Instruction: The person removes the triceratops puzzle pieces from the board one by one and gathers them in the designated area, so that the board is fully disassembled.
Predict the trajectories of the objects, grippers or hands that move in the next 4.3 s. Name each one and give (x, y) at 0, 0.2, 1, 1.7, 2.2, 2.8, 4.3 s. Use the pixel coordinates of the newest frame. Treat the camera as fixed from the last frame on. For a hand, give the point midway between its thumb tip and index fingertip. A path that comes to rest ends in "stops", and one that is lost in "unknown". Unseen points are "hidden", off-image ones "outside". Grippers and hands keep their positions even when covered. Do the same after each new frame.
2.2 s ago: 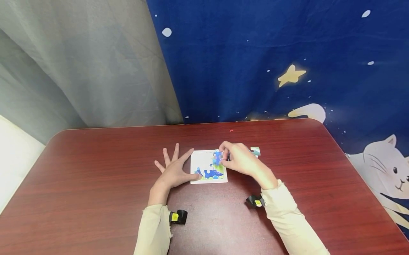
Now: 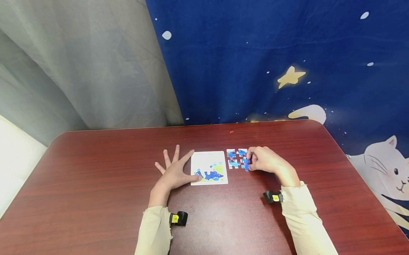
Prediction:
pale green and yellow puzzle piece: (219, 168) (219, 168) (219, 168) (219, 168) (218, 167) (218, 167) (259, 156)
right hand: (246, 165) (246, 164) (234, 165) (216, 168) (217, 168) (217, 167) (260, 158)

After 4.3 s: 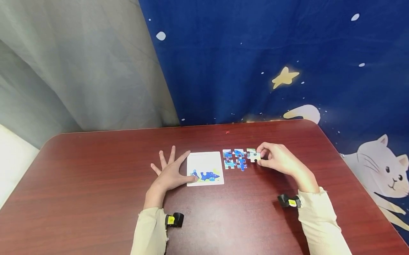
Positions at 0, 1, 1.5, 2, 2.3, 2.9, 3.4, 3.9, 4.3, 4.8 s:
right hand: (255, 158) (255, 164) (254, 164) (255, 163) (253, 161) (205, 173) (195, 179) stops

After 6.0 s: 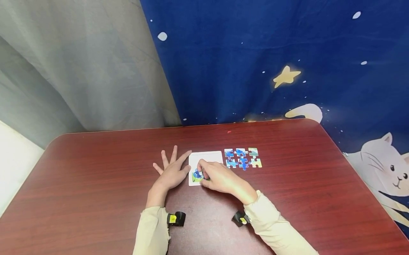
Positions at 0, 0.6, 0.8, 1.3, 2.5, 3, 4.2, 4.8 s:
blue and green corner puzzle piece: (197, 176) (197, 176) (197, 176) (196, 176) (218, 162) (237, 166) (233, 177) (232, 178)
right hand: (196, 178) (196, 177) (196, 177) (196, 177) (217, 163) (236, 168) (233, 180) (231, 178)

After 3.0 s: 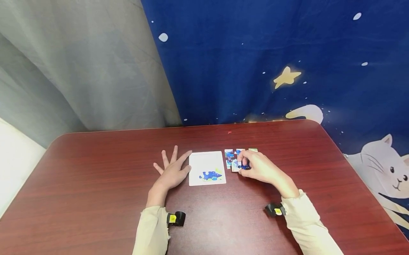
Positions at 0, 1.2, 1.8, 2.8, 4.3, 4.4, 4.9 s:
blue and green corner puzzle piece: (236, 166) (232, 178) (232, 178) hidden hidden hidden hidden
right hand: (236, 168) (233, 180) (231, 179) (207, 177) stops

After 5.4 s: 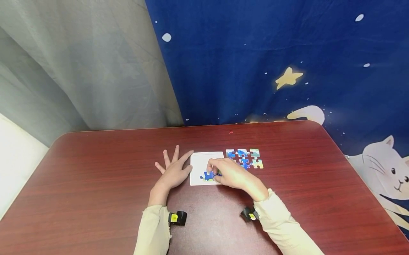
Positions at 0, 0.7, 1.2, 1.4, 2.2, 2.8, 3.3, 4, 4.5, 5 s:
blue puzzle piece with green edge: (208, 176) (207, 176) (209, 175) (210, 173) (252, 170) (248, 176) stops
right hand: (208, 176) (207, 175) (209, 175) (211, 172) (254, 171) (250, 175) (250, 176) (249, 176) (249, 177) (228, 176)

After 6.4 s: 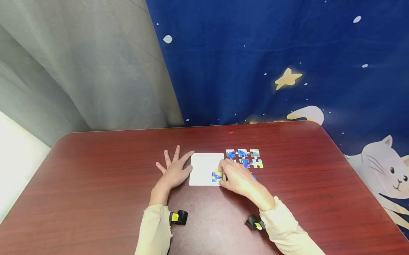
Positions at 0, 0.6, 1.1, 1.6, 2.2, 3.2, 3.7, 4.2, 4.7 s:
corner puzzle piece with blue tail: (217, 176) (214, 176) (211, 176) (210, 176) (207, 176) (264, 168) (263, 175) (262, 176) hidden
right hand: (216, 179) (214, 177) (209, 180) (209, 179) (208, 175) (264, 169) (265, 174) (264, 174) unknown

